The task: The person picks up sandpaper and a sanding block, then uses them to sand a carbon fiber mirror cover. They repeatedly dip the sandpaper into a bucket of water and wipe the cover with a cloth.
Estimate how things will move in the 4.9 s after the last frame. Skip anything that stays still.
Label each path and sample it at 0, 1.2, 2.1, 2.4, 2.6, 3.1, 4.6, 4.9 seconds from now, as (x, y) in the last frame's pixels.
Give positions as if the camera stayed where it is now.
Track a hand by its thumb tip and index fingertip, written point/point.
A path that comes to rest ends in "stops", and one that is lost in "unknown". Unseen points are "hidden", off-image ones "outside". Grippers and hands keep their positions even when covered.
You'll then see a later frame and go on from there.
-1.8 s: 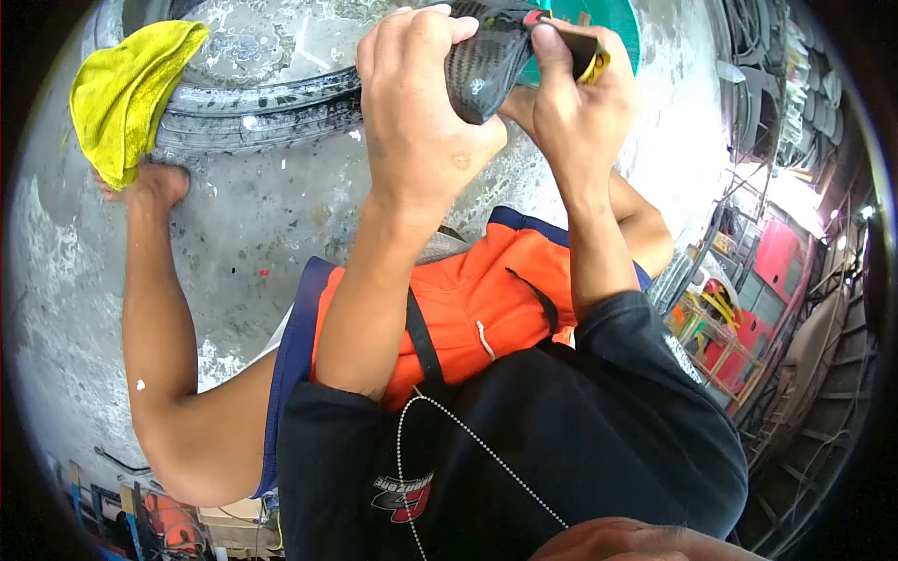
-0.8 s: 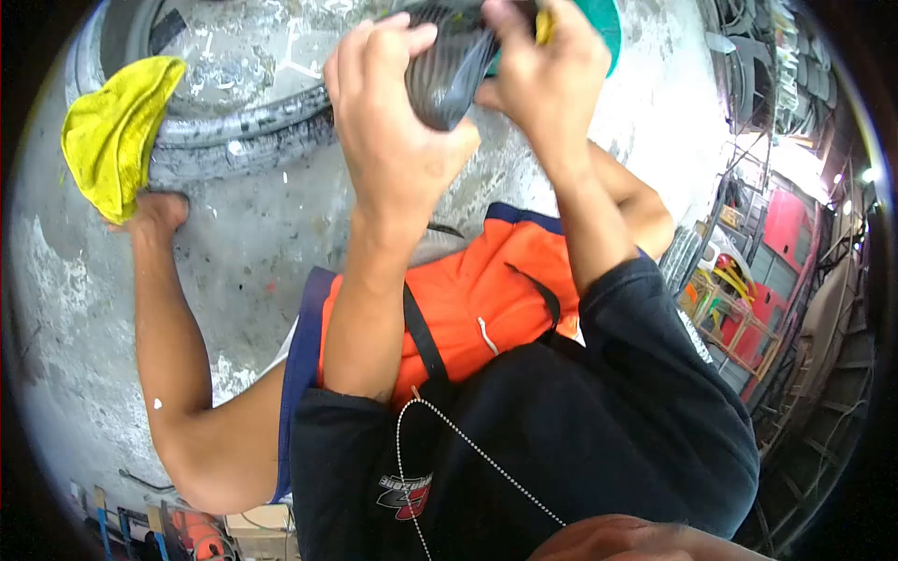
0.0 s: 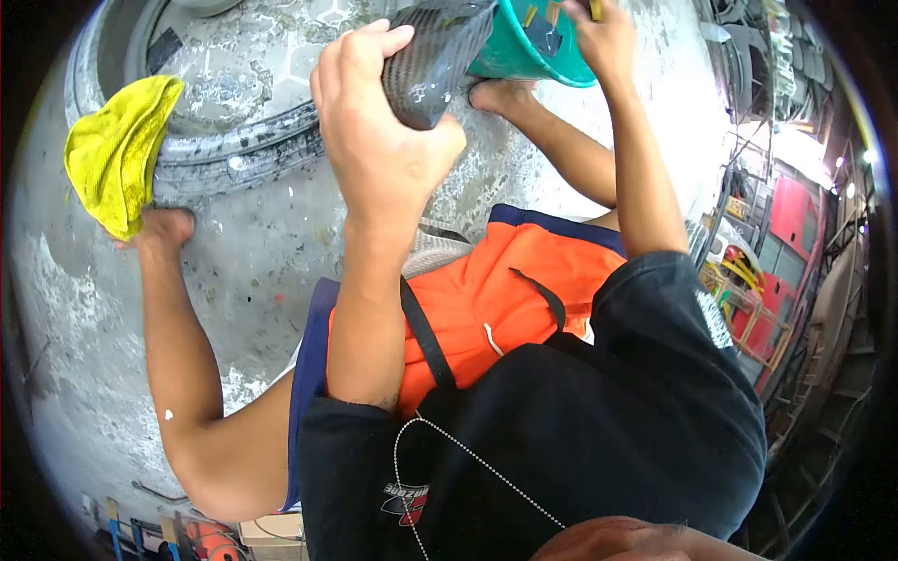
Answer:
carbon fiber mirror cover: (432, 59) (416, 62) (408, 64) (410, 60) (432, 27) (428, 58) (439, 36) (435, 36)
red sanding block wrapped in sandpaper: (592, 8) (519, 33) (517, 32) (500, 30) (422, 120) (499, 16) (487, 153) (538, 21)
left hand: (412, 94)/(406, 37) (412, 77)/(397, 23) (412, 75)/(393, 23) (432, 73)/(390, 25) (426, 82)/(395, 30) (431, 90)/(396, 32) (405, 92)/(395, 32) (407, 90)/(391, 31)
right hand: (577, 13)/(575, 7) (483, 30)/(475, 37) (482, 35)/(461, 20) (458, 38)/(460, 32) (433, 90)/(424, 96) (463, 43)/(457, 27) (509, 109)/(435, 38) (541, 31)/(542, 14)

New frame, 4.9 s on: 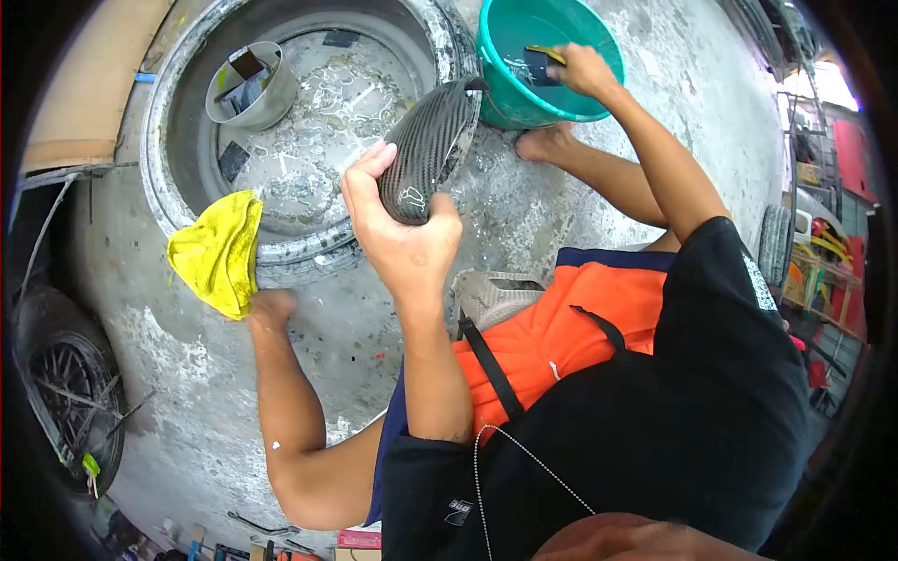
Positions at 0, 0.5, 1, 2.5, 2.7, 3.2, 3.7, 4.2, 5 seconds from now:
carbon fiber mirror cover: (429, 144) (416, 151) (402, 133) (400, 211) (400, 216) (393, 241) (392, 254) (394, 254) (399, 244)
red sanding block wrapped in sandpaper: (543, 63) (497, 100) (429, 203) (481, 114) (520, 86) (462, 203) (470, 184) (468, 155) (477, 155)
left hand: (425, 192)/(393, 155) (418, 187)/(389, 143) (437, 189)/(395, 152) (367, 226)/(391, 187) (374, 229)/(388, 191) (406, 224)/(416, 189) (409, 221)/(420, 188) (411, 222)/(411, 190) (410, 223)/(423, 187)
right hand: (549, 72)/(544, 54) (490, 112)/(475, 104) (441, 192)/(420, 195) (468, 130)/(463, 122) (516, 81)/(522, 75) (455, 176)/(456, 167) (449, 183)/(453, 173) (453, 164)/(457, 159) (464, 166)/(455, 153)

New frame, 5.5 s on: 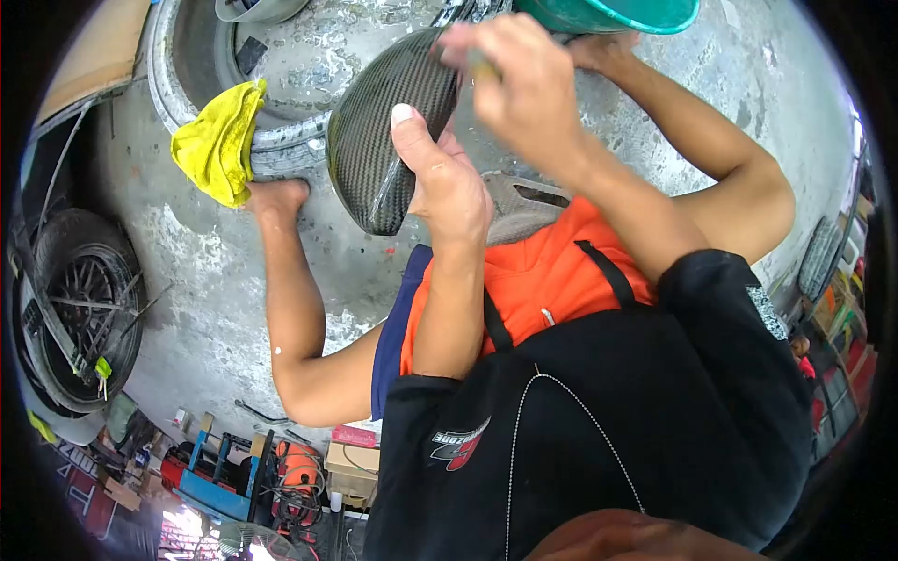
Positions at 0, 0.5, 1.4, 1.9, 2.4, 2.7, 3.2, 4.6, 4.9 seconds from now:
carbon fiber mirror cover: (376, 129) (379, 111) (409, 104) (435, 102) (432, 105) (426, 93) (398, 47) (418, 28) (425, 25)
red sanding block wrapped in sandpaper: (474, 62) (594, 11) (545, 23) (515, 65) (499, 52) (552, 55) (543, 46) hidden hidden
left hand: (396, 108)/(422, 67) (318, 169)/(374, 97) (381, 129)/(417, 83) (431, 131)/(456, 88) (426, 135)/(447, 96) (373, 154)/(391, 98) (311, 64)/(342, 32) outside/(366, 1) outside/(390, 14)
right hand: (460, 74)/(451, 54) outside (524, 19)/(526, 22) (506, 55)/(513, 46) (494, 59)/(495, 46) (541, 38)/(528, 45) (530, 38)/(519, 48) outside outside

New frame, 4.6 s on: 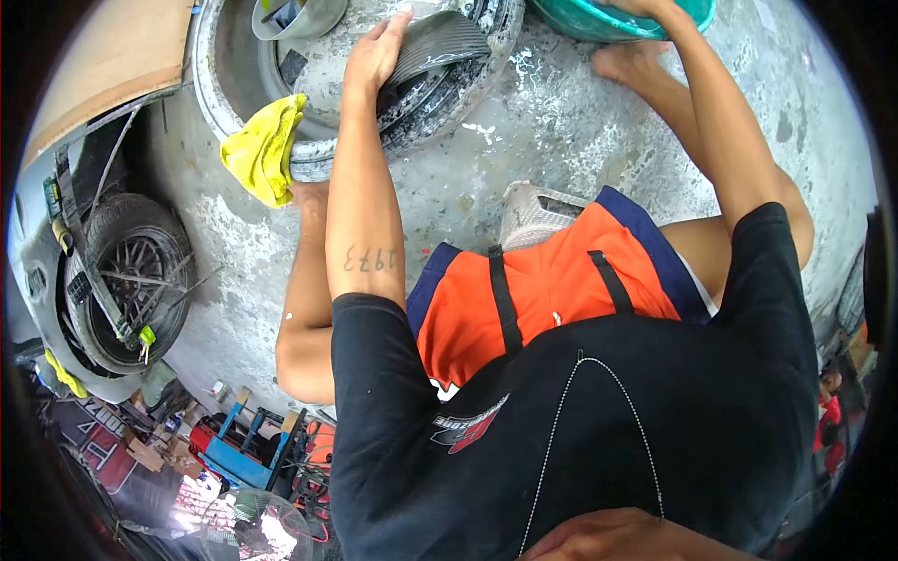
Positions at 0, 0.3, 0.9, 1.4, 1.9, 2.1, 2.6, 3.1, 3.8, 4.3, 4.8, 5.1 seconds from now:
carbon fiber mirror cover: (438, 46) (442, 44) (441, 40) (367, 38) (352, 127) (415, 209) (420, 154) (413, 174) (409, 239) (273, 387) (225, 245) (226, 196)
red sanding block wrapped in sandpaper: hidden hidden (490, 51) outside outside outside (438, 125) (407, 149) (434, 184) (185, 384) (247, 297) (223, 198)
left hand: (408, 10)/(390, 20) (414, 23)/(411, 33) (434, 31)/(402, 15) (347, 5)/outside (328, 135)/(323, 79) (383, 192)/(369, 154) (430, 153)/(409, 124) (435, 175)/(415, 152) (418, 249)/(387, 215) (287, 416)/(194, 336) (342, 248)/(282, 185) (325, 185)/(276, 128)
right hand: outside outside (464, 33)/(468, 37) (390, 6)/outside outside (607, 2)/outside (421, 125)/(410, 104) (391, 157)/(383, 147) (435, 184)/(408, 177) (183, 382)/(131, 367) (218, 294)/(187, 284) (225, 222)/(198, 215)

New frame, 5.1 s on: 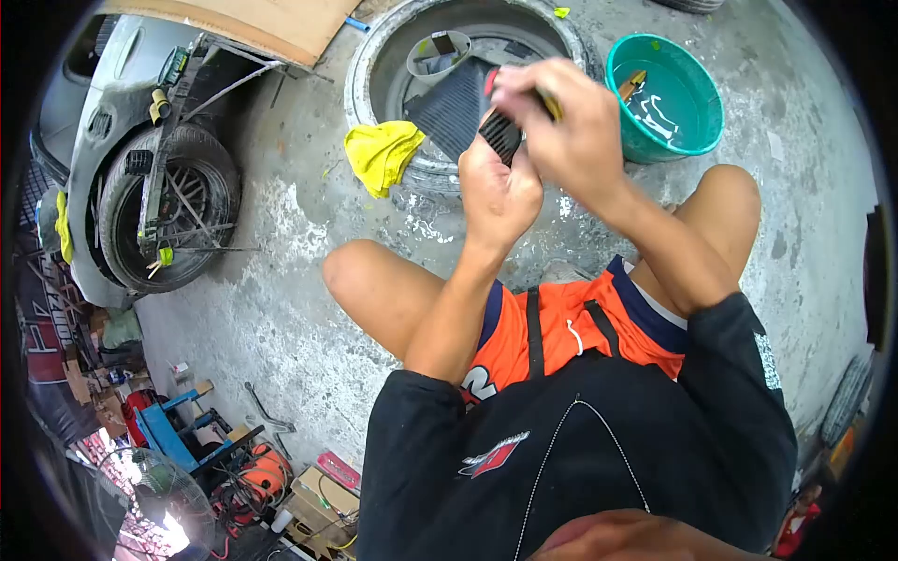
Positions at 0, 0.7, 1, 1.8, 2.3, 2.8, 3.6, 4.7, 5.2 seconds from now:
carbon fiber mirror cover: (466, 112) (502, 169) (467, 180) (602, 123) (601, 129) (600, 135) (530, 149) (545, 183) (613, 171)
red sanding block wrapped in sandpaper: (522, 95) (568, 182) (538, 172) hidden hidden hidden (560, 165) (657, 124) (617, 89)
left hand: (528, 135)/(521, 98) (499, 194)/(496, 141) (445, 175)/(444, 121) (386, 373)/(380, 368) unknown
right hand: (504, 107)/(504, 93) (571, 217)/(561, 196) (538, 200)/(512, 189) (536, 33)/(532, 28) unknown

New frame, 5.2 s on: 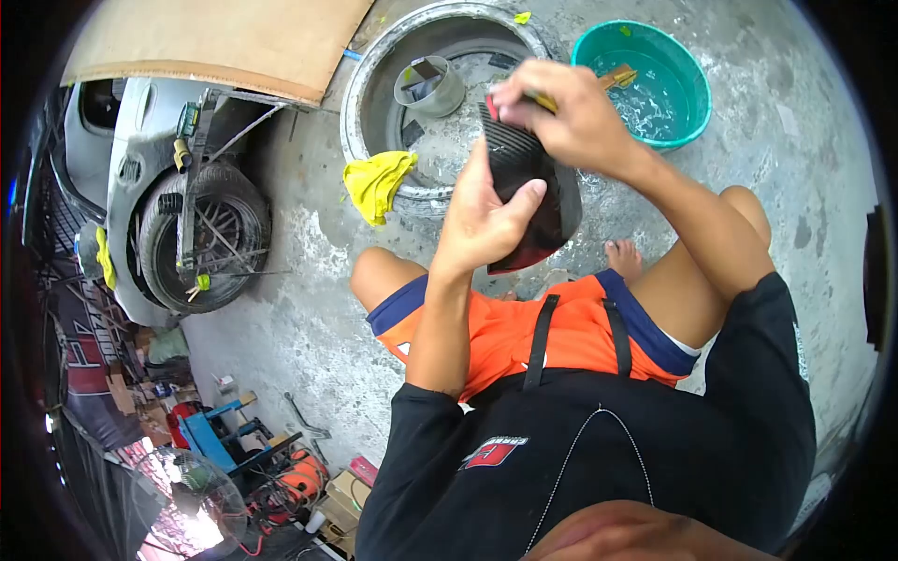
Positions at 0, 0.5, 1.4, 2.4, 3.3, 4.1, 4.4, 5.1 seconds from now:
carbon fiber mirror cover: (533, 189) (552, 188) (559, 210) (540, 231) (506, 210) (471, 183) (514, 145) (560, 178)
red sanding block wrapped in sandpaper: (522, 102) (558, 124) (560, 164) (506, 179) (462, 174) (476, 163) (530, 106) (628, 72)
left hand: (547, 182)/(522, 124) (559, 178)/(549, 136) (567, 236)/(563, 197) (542, 213)/(530, 177) (491, 193)/(472, 167) (509, 200)/(485, 160) (540, 178)/(525, 137) (559, 191)/(544, 147)
right hand: (509, 118)/(504, 104) (545, 128)/(541, 118) (537, 165)/(563, 171) (476, 198)/(501, 156) (674, 366)/(684, 358) (464, 174)/(445, 132) (512, 110)/(503, 82) (605, 22)/(604, 23)

